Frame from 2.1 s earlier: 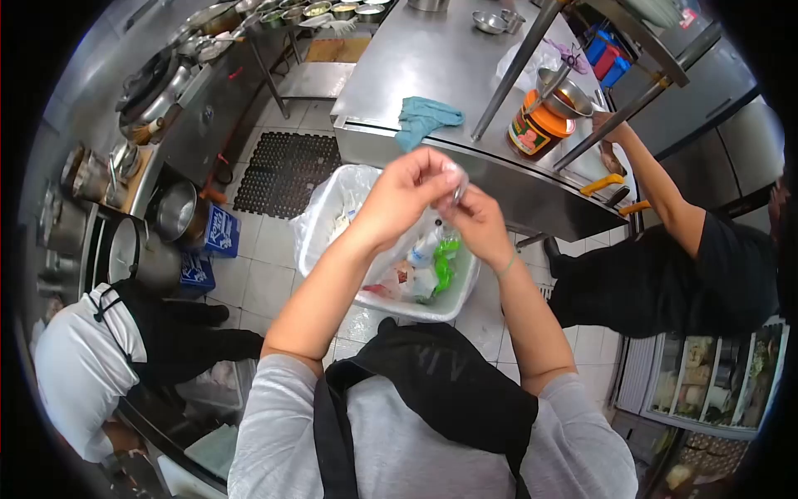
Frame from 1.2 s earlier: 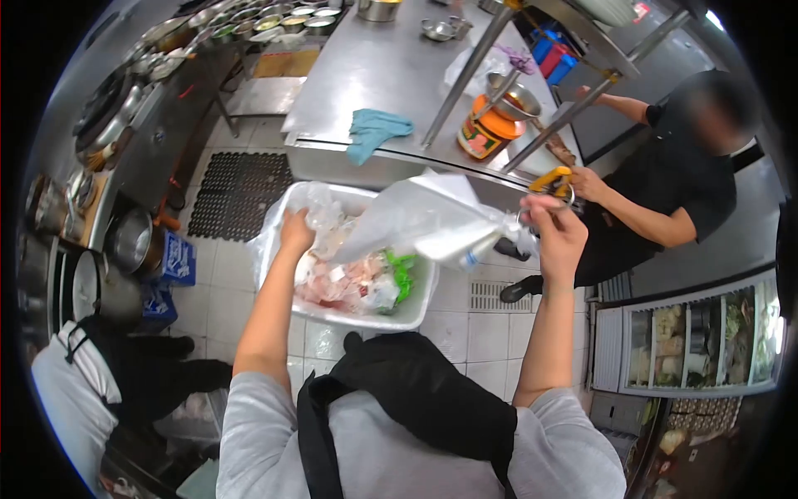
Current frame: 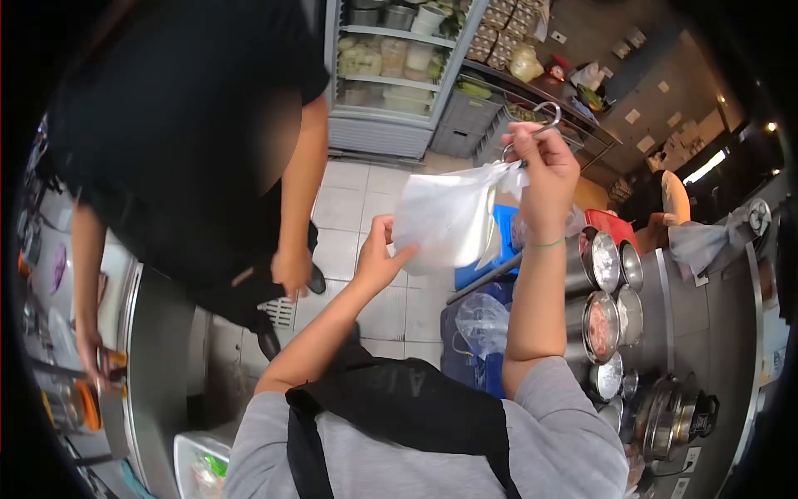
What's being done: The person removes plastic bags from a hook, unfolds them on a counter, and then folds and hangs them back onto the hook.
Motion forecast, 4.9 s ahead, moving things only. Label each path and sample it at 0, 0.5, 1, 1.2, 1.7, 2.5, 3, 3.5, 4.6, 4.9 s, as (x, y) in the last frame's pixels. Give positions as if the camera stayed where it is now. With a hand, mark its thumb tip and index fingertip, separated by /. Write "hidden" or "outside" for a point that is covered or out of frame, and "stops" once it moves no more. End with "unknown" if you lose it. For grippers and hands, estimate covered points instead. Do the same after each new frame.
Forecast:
bundle of white plastic bags: (449, 218) (478, 103) (514, 90) (522, 81) (546, 67) (579, 71) (581, 67) (575, 75) (558, 86) (557, 85)
metal S-hook: (534, 127) (528, 62) (554, 53) (553, 48) (575, 58) (600, 67) (597, 65) (583, 56) (550, 78) (550, 78)
left hand: (411, 243)/(399, 225) (409, 95)/(413, 84) (483, 93)/(480, 81) (489, 90)/(483, 79) (526, 63)/(525, 63) (562, 78)/(557, 61) (565, 62)/(564, 58) (572, 81)/(571, 83) (552, 87)/(549, 86) (551, 88)/(546, 86)
right hand: (520, 132)/(517, 138) (528, 68)/(525, 67) (550, 57)/(548, 57) (548, 51)/(548, 52) (573, 60)/(572, 61) (596, 68)/(596, 68) (594, 67)/(593, 66) (580, 58)/(579, 58) (569, 91)/(567, 93) (564, 87)/(564, 88)

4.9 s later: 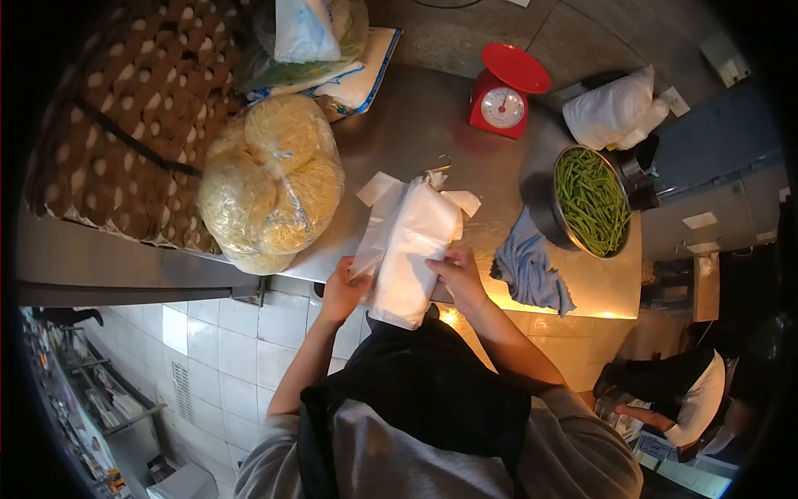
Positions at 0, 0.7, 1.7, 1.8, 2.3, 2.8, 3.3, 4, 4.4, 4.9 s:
bundle of white plastic bags: (409, 247) (387, 240) (391, 246) (392, 248) (397, 248) (400, 259) (405, 265) (406, 264) (403, 263) (403, 258)
metal S-hook: (439, 167) (439, 167) (436, 170) (429, 175) (433, 186) (432, 193) (424, 185) (422, 185) (426, 178) (432, 169)
left hand: (365, 277)/(358, 260) (343, 249)/(363, 254) (403, 282)/(393, 243) (403, 281)/(393, 243) (397, 224)/(397, 203) (414, 182)/(417, 176) (417, 186)/(414, 180) (418, 186)/(414, 184) (414, 188)/(415, 179) (424, 181)/(419, 180)
right hand: (432, 261)/(442, 251) (384, 263)/(382, 249) (449, 176)/(438, 162) (439, 177)/(425, 167) (437, 177)/(435, 177) (442, 166)/(447, 159) (430, 175)/(433, 175) (433, 181)/(433, 176) (430, 185)/(420, 168) (488, 164)/(489, 165)

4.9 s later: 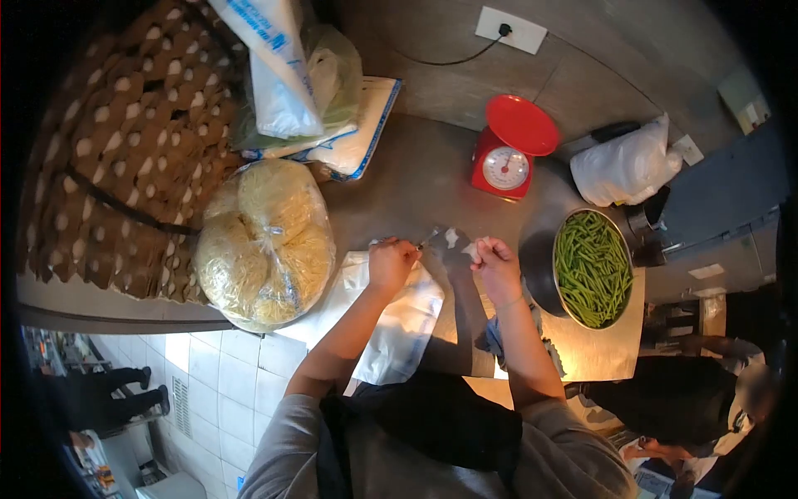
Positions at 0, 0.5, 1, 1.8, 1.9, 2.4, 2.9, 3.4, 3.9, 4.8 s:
small torn plastic scrap: (473, 252) (467, 290) hidden hidden hidden (496, 409) (340, 426) (209, 487) (153, 481) outside
small torn plastic scrap: (450, 237) (450, 237) (450, 237) (468, 262) (491, 296) (494, 412) (331, 437) (207, 493) (152, 486) outside
left hand: (417, 254)/(411, 252) (412, 270)/(409, 255) (374, 353)/(379, 344) (457, 258)/(456, 254) (479, 301)/(481, 297) (492, 420)/(503, 405) (334, 434)/(343, 432) (208, 485)/(208, 479) (155, 482)/(157, 483) outside
right hand: (481, 243)/(482, 244) (469, 283)/(469, 281) (458, 280)/(455, 280) (465, 420)/(464, 421) (469, 410)/(470, 410) (501, 406)/(505, 405) (348, 428)/(355, 426) (206, 489)/(202, 489) (154, 483)/(149, 480) outside

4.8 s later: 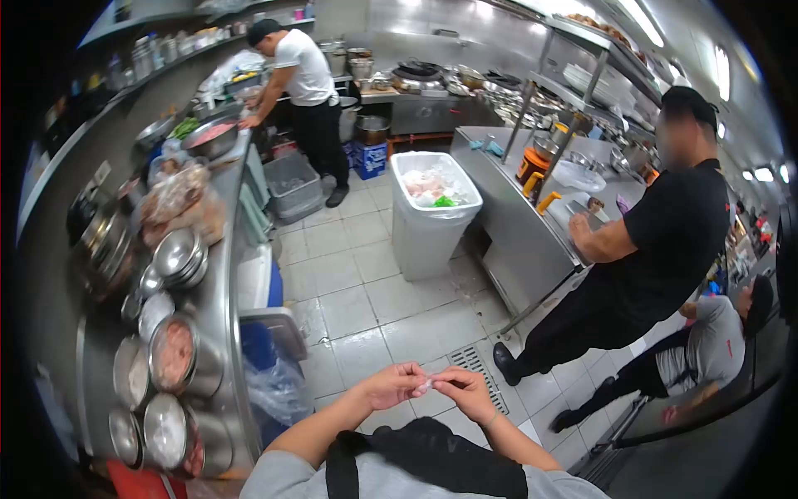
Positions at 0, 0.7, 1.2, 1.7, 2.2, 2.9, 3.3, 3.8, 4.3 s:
small torn plastic scrap: (426, 384) (435, 194) hidden hidden hidden hidden hidden hidden hidden
small torn plastic scrap: (424, 384) (435, 194) hidden hidden hidden hidden hidden hidden hidden
left hand: (423, 381)/(421, 380) (433, 191)/(432, 191) (423, 174)/(420, 171) (523, 244)/(529, 240) (519, 398)/(526, 399) outside outside unknown
right hand: (437, 388)/(434, 382) (505, 214)/(505, 214) (507, 214)/(508, 215) (500, 307)/(502, 312) (417, 468)/(413, 468) outside outside unknown

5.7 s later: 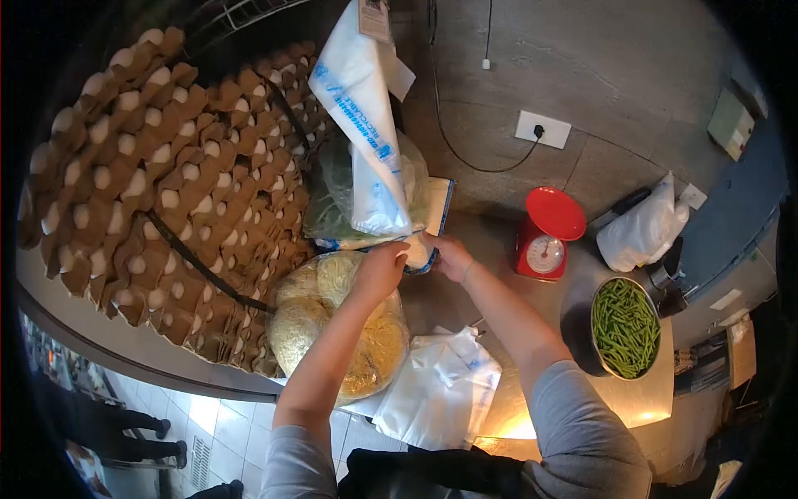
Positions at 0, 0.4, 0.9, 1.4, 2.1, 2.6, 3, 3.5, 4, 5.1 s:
blue-printed eco bag package: (426, 225) (423, 216) (421, 211) (522, 281) (563, 382) (537, 383) (549, 377) (563, 416) (558, 410) (554, 412)
clear bag of leafy greens: (355, 193) (363, 185) (374, 176) (387, 188) (381, 196) stops
left hand: (404, 257)/(404, 246) (389, 226)/(387, 206) (357, 236)/(361, 216) (357, 230)/(357, 226) (493, 373)/(502, 364) (485, 391)/(499, 385) (462, 397)/(491, 387) (545, 436)/(544, 416) (566, 434)/(566, 393) (570, 423)/(569, 402)
right hand: (424, 234)/(420, 239) (412, 217)/(417, 208) (428, 198)/(438, 185) (597, 292)/(611, 242) (630, 398)/(628, 367) (587, 385)/(572, 369) (627, 337)/(609, 330) (615, 393)/(597, 397) (595, 407)/(584, 410) (598, 400)/(592, 400)

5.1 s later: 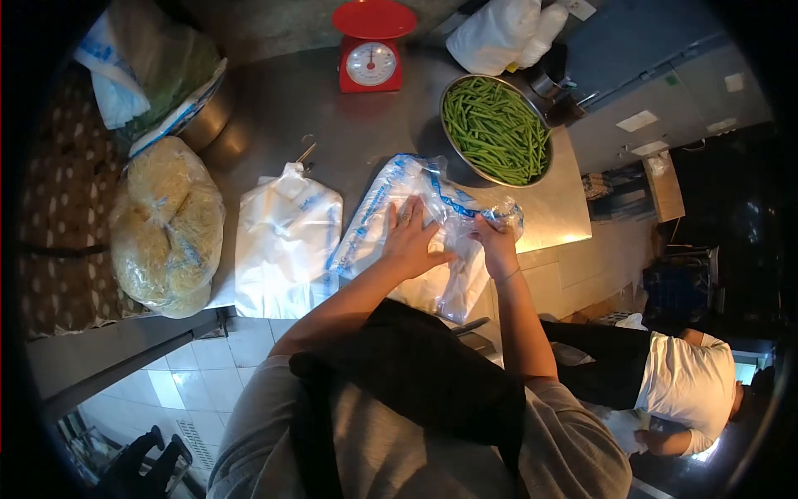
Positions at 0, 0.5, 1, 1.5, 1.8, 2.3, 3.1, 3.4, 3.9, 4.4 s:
blue-printed eco bag package: (424, 237) (427, 232) (419, 232) (420, 231) (415, 224) (429, 236) (412, 241) (418, 255) (424, 263) (228, 464)
left hand: (449, 247)/(439, 221) (448, 229)/(450, 225) (436, 232)/(442, 229) (440, 232)/(448, 230) (446, 232)/(455, 221) (450, 198)/(452, 192) (476, 260)/(488, 254) (487, 284)/(506, 275) (534, 358)/(553, 335) outside
right hand: (479, 213)/(473, 215) (479, 212)/(473, 218) (477, 217)/(465, 224) (485, 213)/(495, 181) (487, 202)/(483, 197) (505, 192)/(492, 200) (469, 227)/(465, 212) (455, 234)/(448, 210) (480, 254)/(481, 213) (281, 409)/(253, 384)

